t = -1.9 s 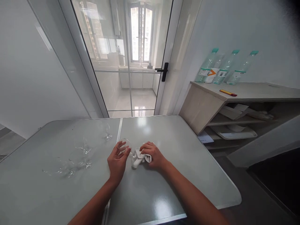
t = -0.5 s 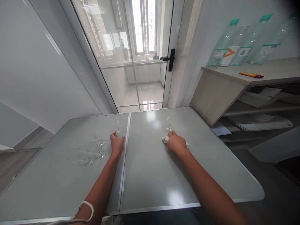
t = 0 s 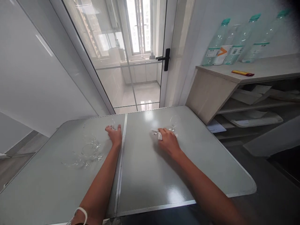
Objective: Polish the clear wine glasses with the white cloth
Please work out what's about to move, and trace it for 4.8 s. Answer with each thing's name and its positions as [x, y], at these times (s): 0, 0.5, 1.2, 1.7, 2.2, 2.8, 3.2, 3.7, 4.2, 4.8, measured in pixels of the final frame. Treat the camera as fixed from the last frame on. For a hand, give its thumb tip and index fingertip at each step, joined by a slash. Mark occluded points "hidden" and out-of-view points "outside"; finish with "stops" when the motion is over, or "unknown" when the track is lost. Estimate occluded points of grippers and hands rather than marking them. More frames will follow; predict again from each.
white cloth: [159, 135] [154, 136] [150, 145] [152, 142] [149, 141] [151, 143] [148, 143] [152, 147] [150, 147] [157, 129]
clear wine glass: [112, 124] [142, 144] [145, 148] [146, 145] [145, 146] [147, 145] [145, 146] [147, 148] [145, 152] [138, 135]
left hand: [119, 125]/[110, 125] [144, 147]/[141, 140] [146, 153]/[144, 142] [149, 152]/[145, 141] [148, 151]/[147, 151] [148, 151]/[145, 155] [149, 152]/[146, 152] [147, 149]/[146, 155] [145, 146]/[143, 158] [141, 142]/[140, 135]
right hand: [161, 137]/[158, 134] [161, 129]/[158, 132] [148, 146]/[147, 141] [148, 141]/[148, 138] [150, 138]/[146, 130] [149, 136]/[146, 135] [148, 138]/[145, 138] [148, 144]/[144, 142] [148, 141]/[145, 142] [162, 128]/[162, 122]

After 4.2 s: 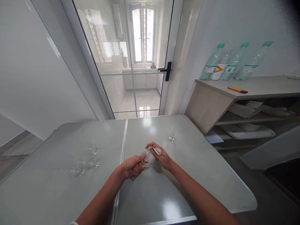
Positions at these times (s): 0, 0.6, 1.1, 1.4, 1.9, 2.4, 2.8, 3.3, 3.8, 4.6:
white cloth: [151, 156] [159, 137] [151, 148] [154, 154] [153, 153] [155, 155] [152, 157] [168, 149] [147, 145] [145, 152]
clear wine glass: [147, 160] [141, 142] [142, 143] [145, 148] [150, 151] [151, 151] [150, 156] [158, 157] [148, 157] [141, 154]
left hand: [147, 154]/[144, 166] [142, 150]/[141, 142] [140, 149]/[144, 155] [147, 155]/[147, 162] [150, 157]/[150, 165] [149, 156]/[149, 165] [144, 162]/[147, 162] [151, 162]/[151, 172] [149, 153]/[150, 163] [147, 155]/[140, 146]
right hand: [150, 149]/[147, 149] [164, 136]/[164, 130] [158, 142]/[150, 137] [150, 151]/[149, 139] [150, 152]/[150, 140] [150, 149]/[149, 141] [152, 154]/[150, 146] [162, 145]/[155, 146] [150, 147]/[150, 153] [146, 155]/[148, 151]

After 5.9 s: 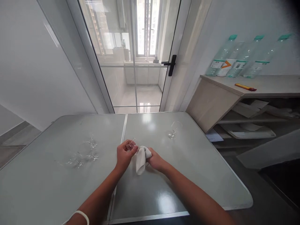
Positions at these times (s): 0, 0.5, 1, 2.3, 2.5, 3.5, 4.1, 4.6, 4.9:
white cloth: [142, 159] [151, 141] hidden [150, 152] [147, 158] [156, 143] [156, 143] [145, 156] [142, 153]
clear wine glass: [133, 146] [136, 146] [135, 148] [138, 145] [137, 145] [156, 133] [158, 130] stops
clear wine glass: [90, 153] [90, 153] [90, 153] [90, 153] [90, 153] [90, 153] [90, 153] [90, 152] [98, 150]
left hand: [138, 146]/[135, 145] [136, 143]/[134, 144] [138, 147]/[138, 145] [141, 145]/[134, 139] [141, 145]/[134, 139] [130, 139]/[130, 141] [96, 154]/[76, 153] [97, 152]/[83, 151] [106, 150]/[97, 145]
right hand: [140, 158]/[141, 157] [148, 145]/[145, 145] unknown

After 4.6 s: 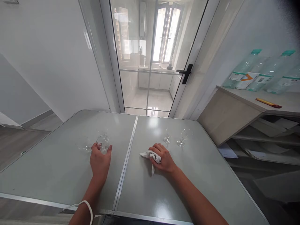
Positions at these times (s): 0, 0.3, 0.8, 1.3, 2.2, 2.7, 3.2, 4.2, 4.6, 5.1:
white cloth: [152, 157] [150, 154] [168, 141] [154, 153] [157, 152] [153, 151] [157, 152] [159, 151] [167, 139] [161, 143]
clear wine glass: [103, 144] [111, 144] [147, 145] [149, 154] [149, 151] [147, 150] [151, 153] [152, 154] [149, 147] [152, 147]
left hand: [110, 145]/[98, 142] [118, 145]/[110, 139] [147, 149]/[147, 138] [146, 157]/[152, 148] [145, 155]/[151, 146] [149, 156]/[150, 149] [151, 159]/[153, 148] [153, 158]/[152, 159] [150, 152]/[149, 147] [149, 152]/[149, 142]
right hand: [151, 157]/[149, 154] [152, 152]/[152, 149] [164, 145]/[166, 144] [153, 156]/[153, 140] [159, 149]/[154, 138] [156, 156]/[151, 150] [157, 154]/[153, 143] [156, 154]/[154, 145] [167, 140]/[168, 136] [162, 142]/[162, 139]

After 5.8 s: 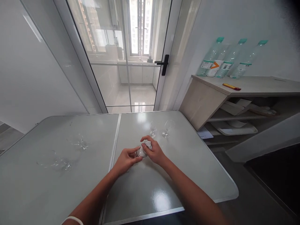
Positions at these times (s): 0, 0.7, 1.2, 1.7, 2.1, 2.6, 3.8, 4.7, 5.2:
white cloth: [145, 148] [142, 153] [152, 136] [146, 143] [140, 146] [142, 146] [137, 138] [138, 153] [138, 155]
clear wine glass: [141, 152] [136, 155] [135, 146] [139, 147] [139, 148] [144, 149] [137, 148] [137, 145] [135, 150]
left hand: [143, 157]/[144, 151] [136, 155]/[136, 159] [136, 151]/[133, 140] [139, 153]/[137, 142] [136, 154]/[139, 150] [140, 156]/[141, 153] [138, 151]/[137, 156] [138, 152]/[140, 155] [134, 157]/[135, 160]
right hand: [142, 145]/[141, 143] [141, 158]/[136, 151] [151, 135]/[152, 134] [148, 140]/[147, 134] [139, 154]/[137, 147] [150, 136]/[143, 139] [139, 154]/[132, 150] [138, 146]/[137, 137] [129, 154]/[134, 147]

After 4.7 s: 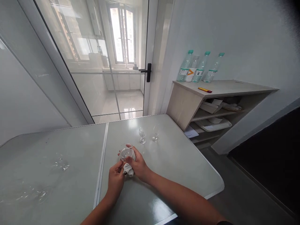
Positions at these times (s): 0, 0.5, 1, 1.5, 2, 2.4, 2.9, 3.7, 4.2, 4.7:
white cloth: [128, 164] [128, 166] [130, 176] [131, 151] [125, 166] [136, 154] [125, 157] hidden hidden hidden
clear wine glass: [127, 156] [125, 161] [124, 162] [115, 158] [116, 164] [116, 168] [127, 172] [124, 159] [150, 146] hidden
left hand: [128, 163]/[130, 166] [125, 169]/[126, 172] [126, 160]/[125, 151] [114, 156]/[109, 152] [123, 164]/[115, 154] [126, 168]/[114, 159] [131, 172]/[125, 163] [131, 162]/[123, 150] [122, 159]/[122, 152] [123, 158]/[124, 155]
right hand: [127, 157]/[126, 147] [118, 167]/[123, 158] [120, 174]/[121, 167] [134, 148]/[132, 146] [122, 168]/[120, 166] [133, 149]/[133, 144] [127, 156]/[130, 159] [139, 177]/[130, 172] [151, 169]/[146, 153] unknown

